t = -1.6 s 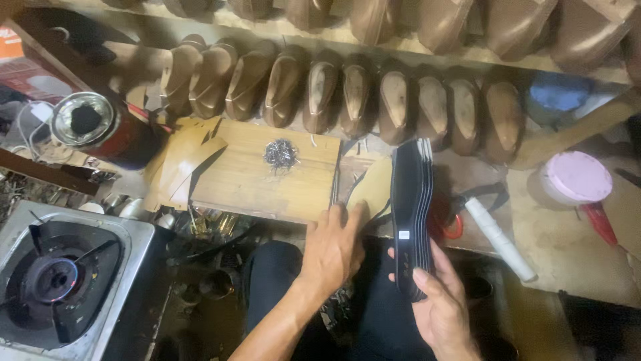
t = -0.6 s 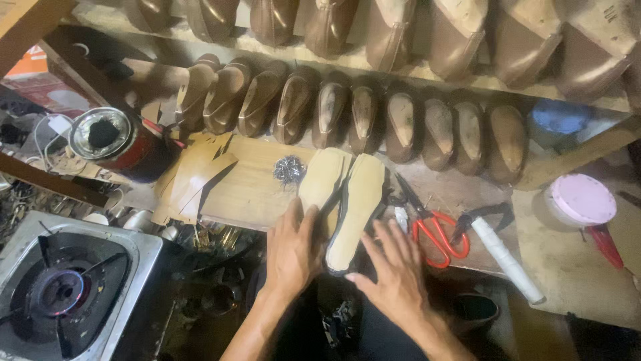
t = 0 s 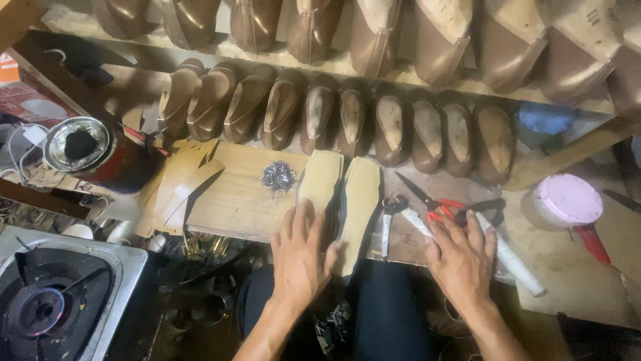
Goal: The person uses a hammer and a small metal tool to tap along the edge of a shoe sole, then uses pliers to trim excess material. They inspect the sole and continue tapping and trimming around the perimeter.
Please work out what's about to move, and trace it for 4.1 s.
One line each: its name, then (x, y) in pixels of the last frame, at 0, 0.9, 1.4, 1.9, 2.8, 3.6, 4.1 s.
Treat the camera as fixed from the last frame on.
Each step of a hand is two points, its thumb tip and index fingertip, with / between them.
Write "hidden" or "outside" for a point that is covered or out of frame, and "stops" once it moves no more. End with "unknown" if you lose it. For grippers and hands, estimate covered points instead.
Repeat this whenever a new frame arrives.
wooden shoe last: hidden hidden outside (184, 92) (312, 301) (334, 308) (341, 307)
single black-edged tan insole: hidden hidden hidden hidden hidden (361, 207) (430, 191)
left hand: (335, 244)/(319, 211) (214, 108)/(198, 59) outside unknown
right hand: (431, 244)/(432, 222) (423, 230)/(431, 207) unknown

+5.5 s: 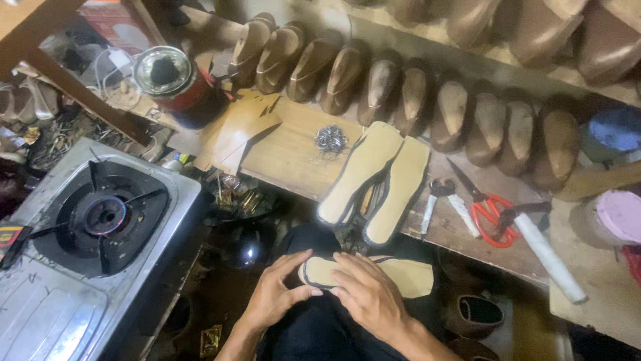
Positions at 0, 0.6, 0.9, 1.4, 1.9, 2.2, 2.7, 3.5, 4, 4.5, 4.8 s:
wooden shoe last: hidden hidden (357, 269) (332, 286) (328, 283) (335, 267) hidden hidden hidden hidden hidden
single black-edged tan insole: (371, 276) (370, 277) (360, 279) (334, 307) (332, 305) (342, 283) (359, 279) (367, 279) stops
left hand: (318, 296)/(310, 252) (318, 294)/(306, 248) (315, 271)/(314, 259) (276, 296)/(277, 279) (274, 294)/(275, 277) (295, 275)/(293, 264) (315, 269)/(313, 258) (325, 264)/(322, 256) stops
right hand: (338, 294)/(336, 273) (333, 292)/(331, 271) (344, 301)/(339, 282) (399, 313)/(403, 287) (398, 310)/(402, 287) (418, 258)/(420, 246) (340, 153)/(340, 148) (332, 141)/(338, 143) (335, 146)/(338, 148) (332, 141)/(336, 141) (333, 138)/(337, 136)

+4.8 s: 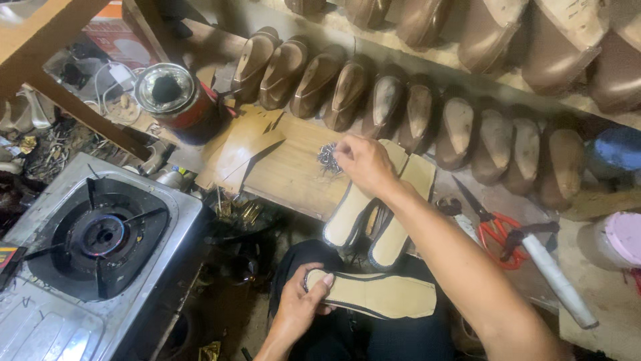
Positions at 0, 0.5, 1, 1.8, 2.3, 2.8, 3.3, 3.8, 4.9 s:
single black-edged tan insole: (372, 294) (373, 294) (372, 293) (372, 294) (369, 295) (371, 289) (370, 290) (382, 291) (391, 291)
right hand: (336, 153)/(340, 150) (342, 150)/(342, 142) (345, 150)/(345, 143) (346, 163)/(346, 157) (333, 237)/(329, 233) (349, 300)/(345, 298) (339, 281)/(341, 281) (315, 279)/(316, 277) (311, 293)/(314, 286)

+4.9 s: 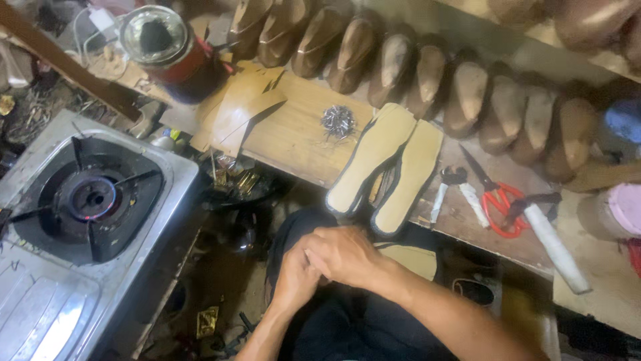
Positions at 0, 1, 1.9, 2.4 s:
single black-edged tan insole: (389, 260) (365, 261) (372, 262) (372, 269)
white-handled hammer: (551, 242) (504, 253) (343, 280) (348, 283)
right hand: (310, 261)/(313, 254) (481, 261)/(498, 237) (345, 302)/(344, 278) (350, 309)/(355, 281)

